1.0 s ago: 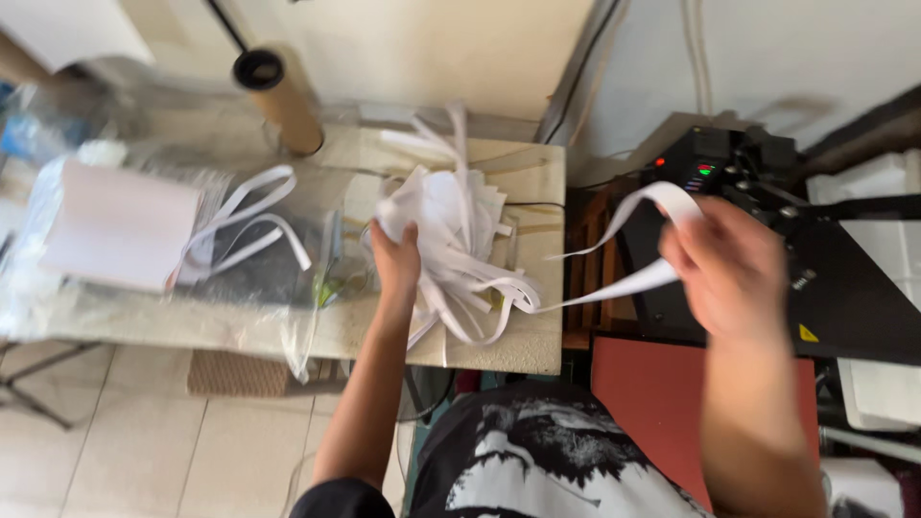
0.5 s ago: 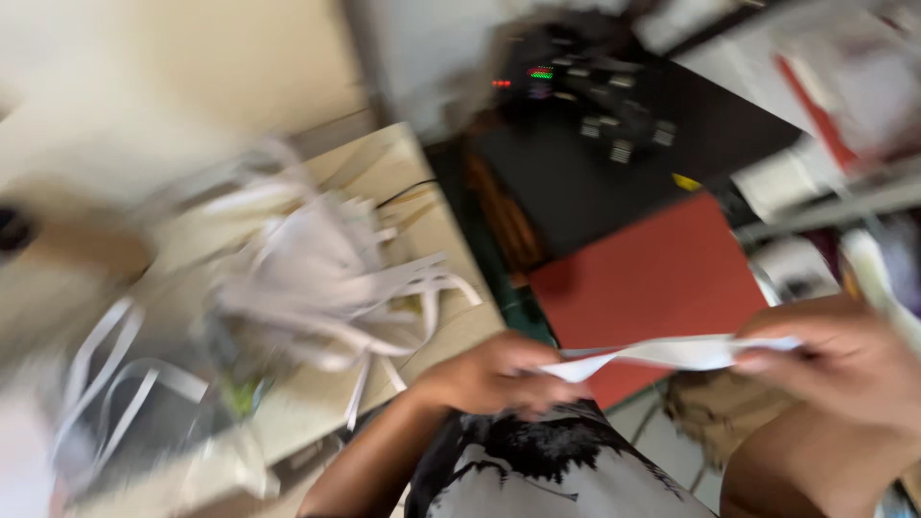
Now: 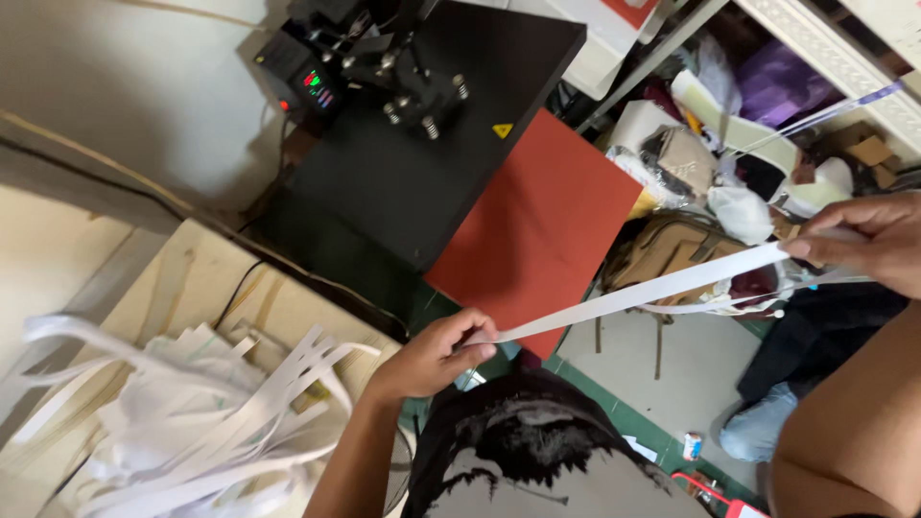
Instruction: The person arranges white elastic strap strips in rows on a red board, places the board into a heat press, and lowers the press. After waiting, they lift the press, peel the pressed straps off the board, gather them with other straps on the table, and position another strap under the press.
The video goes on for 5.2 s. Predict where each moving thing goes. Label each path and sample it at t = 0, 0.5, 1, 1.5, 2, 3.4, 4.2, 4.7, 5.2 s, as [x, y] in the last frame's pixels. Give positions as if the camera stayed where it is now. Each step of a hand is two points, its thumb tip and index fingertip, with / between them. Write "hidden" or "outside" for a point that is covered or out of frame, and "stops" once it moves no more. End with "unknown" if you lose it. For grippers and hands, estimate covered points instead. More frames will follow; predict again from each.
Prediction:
white elastic strap: [640, 294] [593, 273] [544, 238] [539, 240] [541, 242] hidden hidden hidden [493, 197]
left hand: [488, 351]/[487, 343] [503, 331]/[497, 335] [476, 330]/[450, 340] [474, 330]/[455, 342] [476, 328]/[457, 341] [430, 293]/[422, 297] [421, 298]/[414, 299] [437, 282]/[434, 286] unknown
right hand: [795, 245]/[792, 243] [661, 226]/[656, 218] [564, 166]/[579, 145] [564, 158]/[572, 142] [570, 164]/[578, 149] [540, 103]/[534, 95] [534, 102]/[531, 90] [560, 137]/[557, 112] [551, 249]/[536, 237]

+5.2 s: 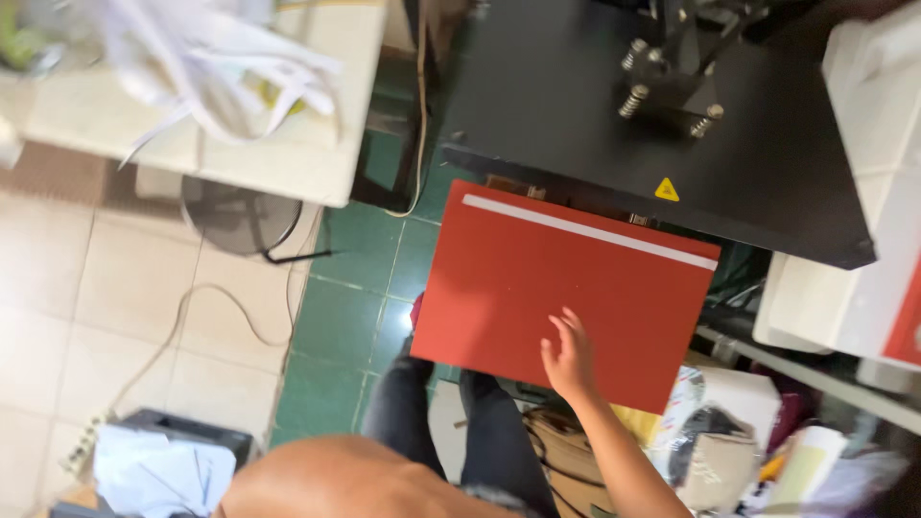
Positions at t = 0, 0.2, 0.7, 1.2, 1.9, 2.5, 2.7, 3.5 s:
white elastic strap: hidden hidden hidden hidden outside [20, 147] [194, 207] [568, 389]
right hand: [548, 339]/[556, 317] [533, 336]/[538, 312] [423, 324]/[431, 302] [297, 153]/[301, 130] outside outside [245, 197]/[245, 179] [870, 513]/[864, 500]

